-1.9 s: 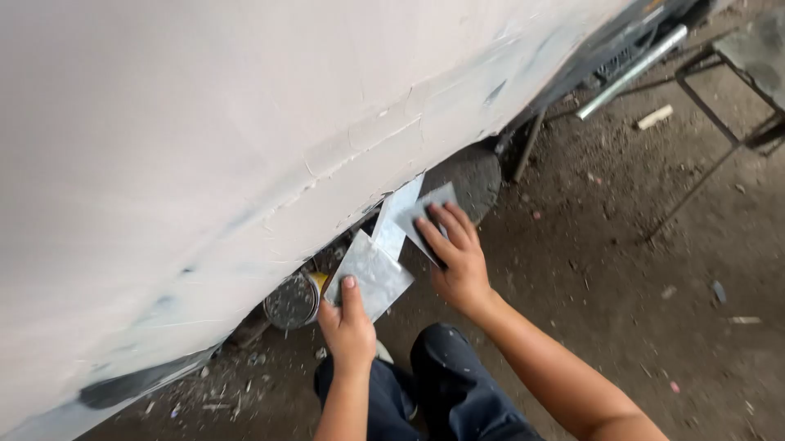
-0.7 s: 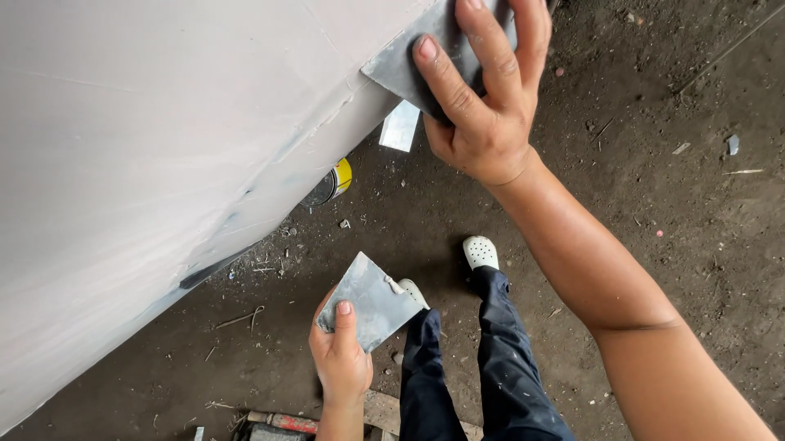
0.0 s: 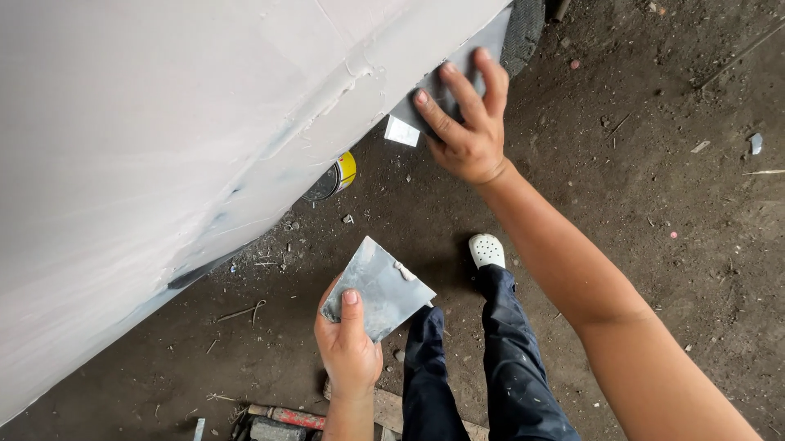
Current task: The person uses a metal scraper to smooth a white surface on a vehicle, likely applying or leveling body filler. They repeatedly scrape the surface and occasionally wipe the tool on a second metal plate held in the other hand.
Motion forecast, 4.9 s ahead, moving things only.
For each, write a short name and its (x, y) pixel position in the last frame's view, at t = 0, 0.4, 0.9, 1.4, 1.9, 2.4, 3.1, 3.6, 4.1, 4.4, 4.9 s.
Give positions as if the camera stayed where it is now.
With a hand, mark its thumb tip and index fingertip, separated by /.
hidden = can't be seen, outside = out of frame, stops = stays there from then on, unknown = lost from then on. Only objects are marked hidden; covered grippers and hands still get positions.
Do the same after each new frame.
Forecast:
large dark metal scraper: (451, 76) (433, 92) (440, 80) (448, 114) (408, 88) (432, 91) (427, 266) (412, 294) (493, 162) (478, 157) (470, 178)
filler-smeared metal plate: (377, 290) (378, 292) (371, 294) (364, 294) (365, 290) (357, 293) (359, 298) (341, 289) (346, 290) (357, 286) (357, 286)
left hand: (349, 293)/(357, 273) (351, 294)/(361, 273) (343, 298)/(351, 276) (336, 301)/(343, 275) (339, 297)/(345, 277) (327, 299)/(336, 275) (335, 305)/(343, 273) (326, 296)/(329, 269) (344, 288)/(350, 273) (354, 285)/(359, 271) (355, 287)/(360, 272)
right hand: (415, 117)/(416, 107) (398, 155)/(386, 129) (419, 115)/(392, 103) (440, 155)/(420, 132) (385, 139)/(348, 127) (408, 124)/(383, 125) (454, 314)/(412, 282) (433, 324)/(419, 281) (517, 158)/(508, 145) (496, 150)/(489, 140) (482, 176)/(478, 158)

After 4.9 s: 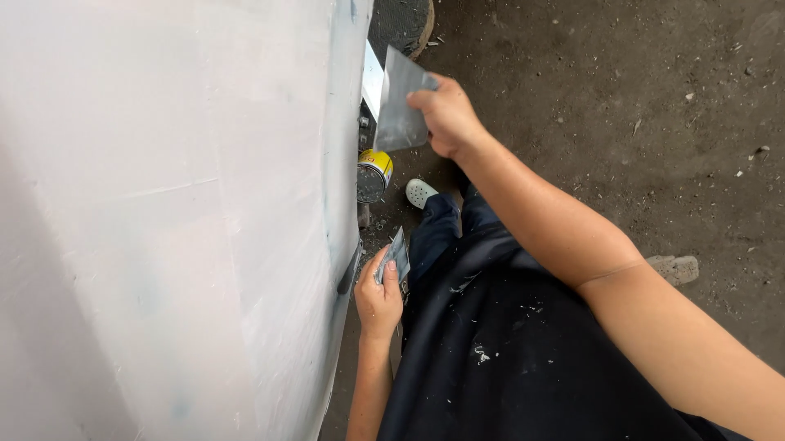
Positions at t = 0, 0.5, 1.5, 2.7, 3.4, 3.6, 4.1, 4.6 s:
large dark metal scraper: (404, 102) (368, 132) (374, 117) (386, 69) (352, 42) (399, 37) (387, 100) (370, 73)
right hand: (408, 92)/(396, 80) (368, 128)/(358, 114) (376, 106)/(364, 98) (387, 50)/(386, 45) (348, 1)/(347, 3) (410, 5)/outside (388, 87)/(378, 82) (367, 54)/(359, 47)

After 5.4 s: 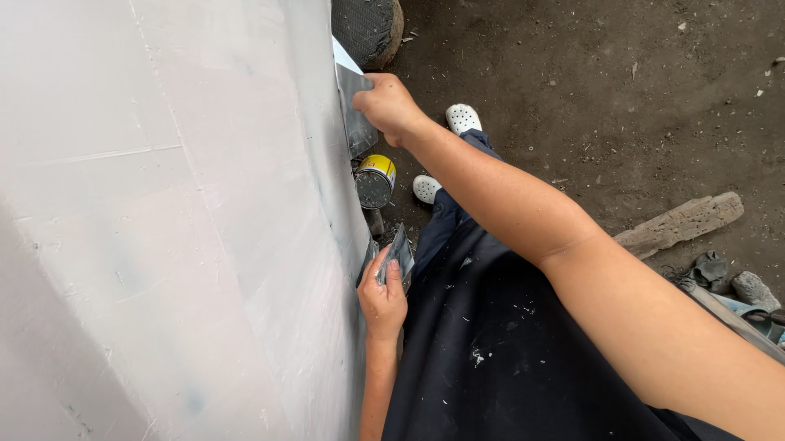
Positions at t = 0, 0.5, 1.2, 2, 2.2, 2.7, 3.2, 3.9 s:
large dark metal scraper: (355, 110) (328, 105) (361, 122) (332, 139) (382, 124) (358, 134) stops
right hand: (357, 102)/(346, 93) (322, 97)/(313, 86) (363, 120)/(351, 103) (341, 144)/(319, 117) (386, 124)/(373, 101) (356, 136)/(346, 107) (357, 133)/(343, 113) (352, 138)/(341, 116)

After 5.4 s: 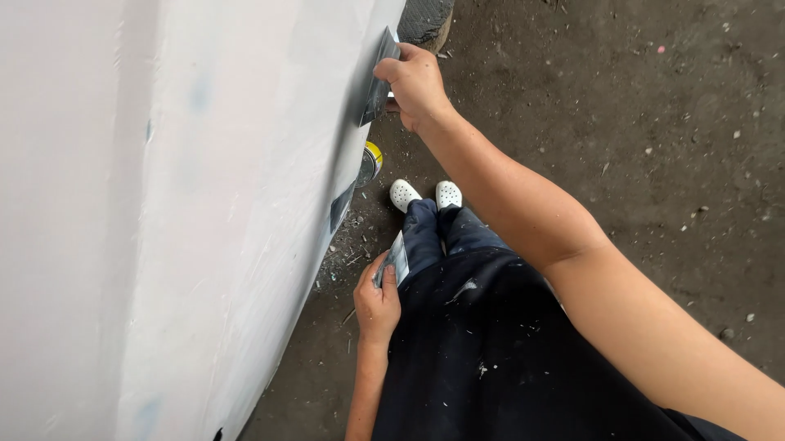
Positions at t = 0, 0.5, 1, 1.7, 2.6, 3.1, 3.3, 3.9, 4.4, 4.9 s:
large dark metal scraper: (380, 77) (398, 160) (433, 243) (439, 127) (442, 131) (420, 154) (408, 175) (423, 126) (406, 155) (444, 93)
filler-smeared metal plate: (394, 261) (355, 241) (393, 248) (412, 283) (412, 283) (414, 286) (414, 285) (409, 282) stops
left hand: (391, 264)/(388, 250) (326, 246)/(339, 230) (386, 252)/(383, 232) (407, 284)/(406, 271) (411, 286)/(410, 274) (412, 289)/(411, 276) (412, 288)/(410, 274) stops
right hand: (380, 69)/(375, 53) (428, 189)/(409, 169) (451, 281)/(411, 271) (443, 138)/(435, 116) (446, 144)/(444, 117) (416, 167)/(419, 135) (411, 192)/(412, 153) (422, 131)/(417, 103) (401, 173)/(399, 136) (451, 97)/(440, 79)

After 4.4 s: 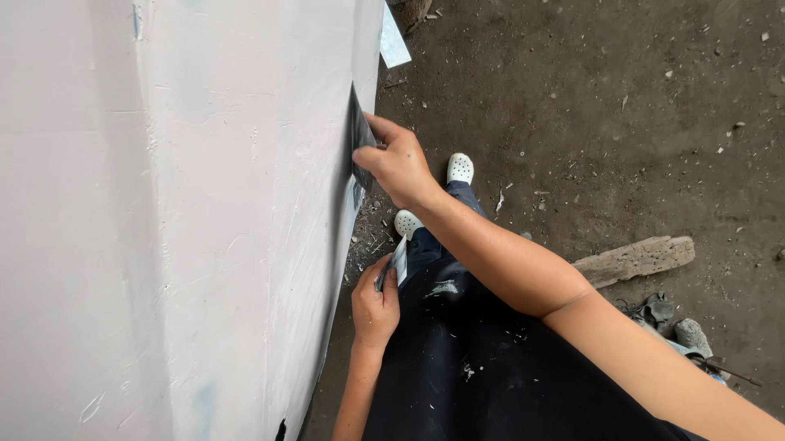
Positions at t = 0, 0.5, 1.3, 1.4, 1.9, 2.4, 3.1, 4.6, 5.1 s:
large dark metal scraper: (363, 135) (393, 59) (396, 110) (416, 156) (421, 221) (426, 131) (382, 128) (400, 99) (392, 185)
filler-smeared metal plate: (395, 265) (393, 263) (375, 246) (369, 247) (392, 251) (388, 263) (389, 262) (389, 264) (384, 252)
left hand: (392, 267)/(389, 254) (393, 267)/(391, 254) (366, 254)/(360, 236) (351, 250)/(357, 232) (385, 252)/(381, 235) (376, 266)/(368, 248) (379, 265)/(376, 249) (381, 268)/(379, 253) (371, 258)/(361, 240)
right hand: (360, 156)/(352, 116) (400, 62)/(387, 45) (415, 123)/(391, 85) (443, 182)/(420, 134) (451, 249)/(419, 228) (434, 150)/(423, 122) (390, 151)/(390, 112) (407, 119)/(400, 83) (411, 204)/(386, 177)

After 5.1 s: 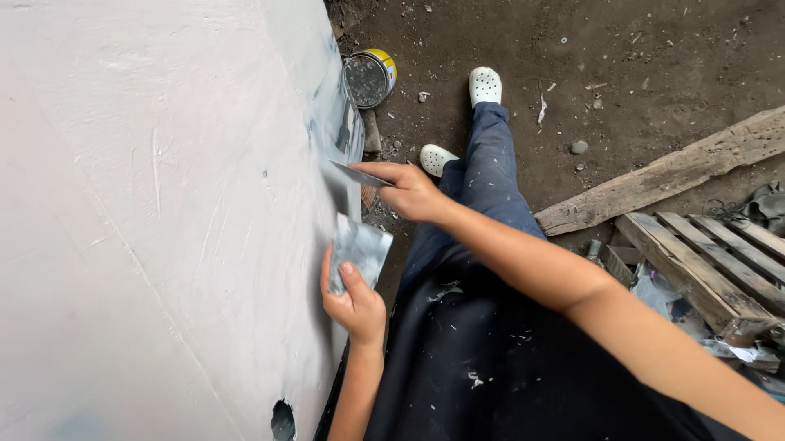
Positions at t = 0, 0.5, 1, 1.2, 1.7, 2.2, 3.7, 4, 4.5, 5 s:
large dark metal scraper: (362, 175) (418, 233) (430, 244) (412, 148) (365, 97) (354, 87) (401, 243) (379, 118) (354, 169) (357, 175)
filler-smeared metal plate: (359, 254) (386, 263) (367, 270) (370, 272) (385, 280) (386, 272) (375, 262) (375, 278) (374, 274) (373, 268)
left hand: (345, 263)/(334, 243) (377, 265)/(375, 251) (367, 278)/(360, 262) (368, 278)/(362, 262) (376, 285)/(374, 268) (378, 275)/(373, 260) (363, 269)/(351, 249) (363, 283)/(353, 267) (366, 280)/(356, 265) (363, 275)/(354, 258)
right hand: (387, 192)/(354, 168) (451, 255)/(414, 242) (458, 255)/(420, 242) (427, 162)/(409, 129) (372, 123)/(361, 77) (364, 121)/(352, 80) (436, 250)/(400, 240) (396, 135)/(374, 100) (382, 189)/(347, 161) (382, 188)/(351, 160)

